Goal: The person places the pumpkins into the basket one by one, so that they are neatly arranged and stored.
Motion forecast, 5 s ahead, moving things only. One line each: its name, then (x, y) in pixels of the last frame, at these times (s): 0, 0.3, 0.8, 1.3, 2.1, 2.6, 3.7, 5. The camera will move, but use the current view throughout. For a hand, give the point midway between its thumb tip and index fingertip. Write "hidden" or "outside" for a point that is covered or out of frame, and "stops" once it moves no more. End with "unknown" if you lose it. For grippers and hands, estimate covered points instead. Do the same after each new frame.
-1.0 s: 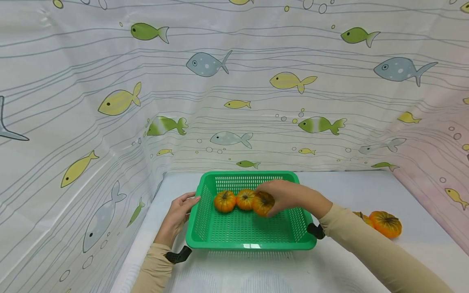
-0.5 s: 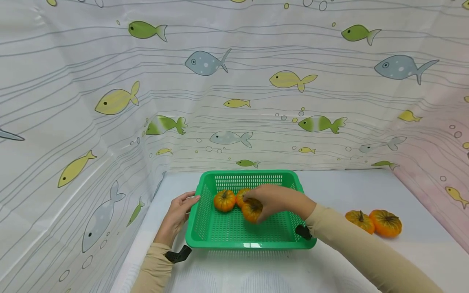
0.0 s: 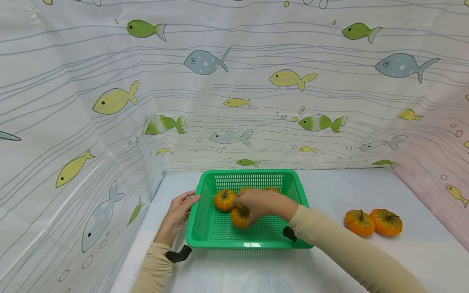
small orange pumpkin: (241, 216) (235, 217) (230, 221) stops
right hand: (235, 219) (231, 220) (225, 224) (220, 225) (224, 216) (236, 204) (279, 196) (328, 213)

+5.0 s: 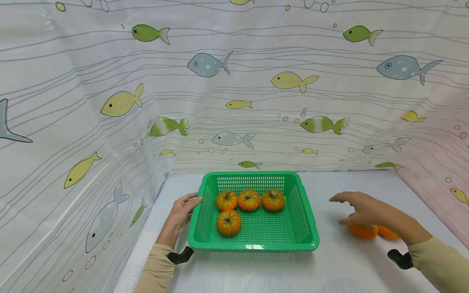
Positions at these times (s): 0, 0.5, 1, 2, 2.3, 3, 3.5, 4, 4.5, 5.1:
small orange pumpkin: (363, 227) (363, 227) (362, 224) (355, 221) (351, 218) (339, 210) (330, 199) (308, 196) (286, 200) (270, 206)
right hand: (330, 215) (353, 225) (357, 226) (348, 223) (343, 221) (333, 212) (323, 202) (301, 200) (278, 204) (263, 210)

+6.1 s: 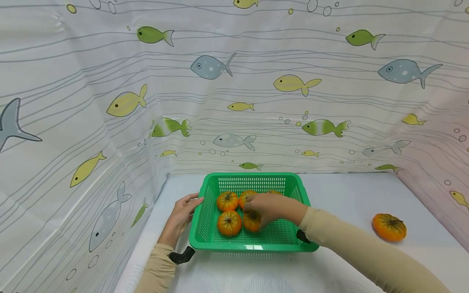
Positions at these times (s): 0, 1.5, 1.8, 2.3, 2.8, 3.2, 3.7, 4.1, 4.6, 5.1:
right hand: (248, 224) (255, 207) (265, 202) (288, 199) (317, 203) (343, 210) (372, 219) (380, 224) stops

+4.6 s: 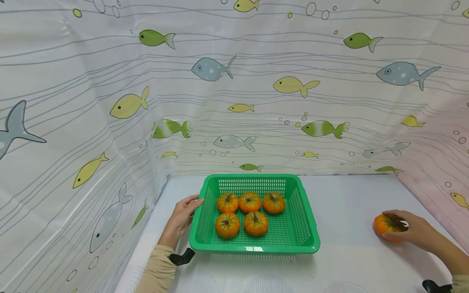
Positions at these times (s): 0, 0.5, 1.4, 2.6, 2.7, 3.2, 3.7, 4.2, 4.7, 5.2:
small orange pumpkin: (390, 228) (389, 227) (373, 219) (340, 206) (336, 206) (321, 202) (305, 201) (288, 205) (280, 215) (276, 222)
right hand: (381, 224) (380, 224) (363, 220) (331, 209) (328, 209) (313, 207) (297, 206) (280, 210) (272, 220) (270, 228)

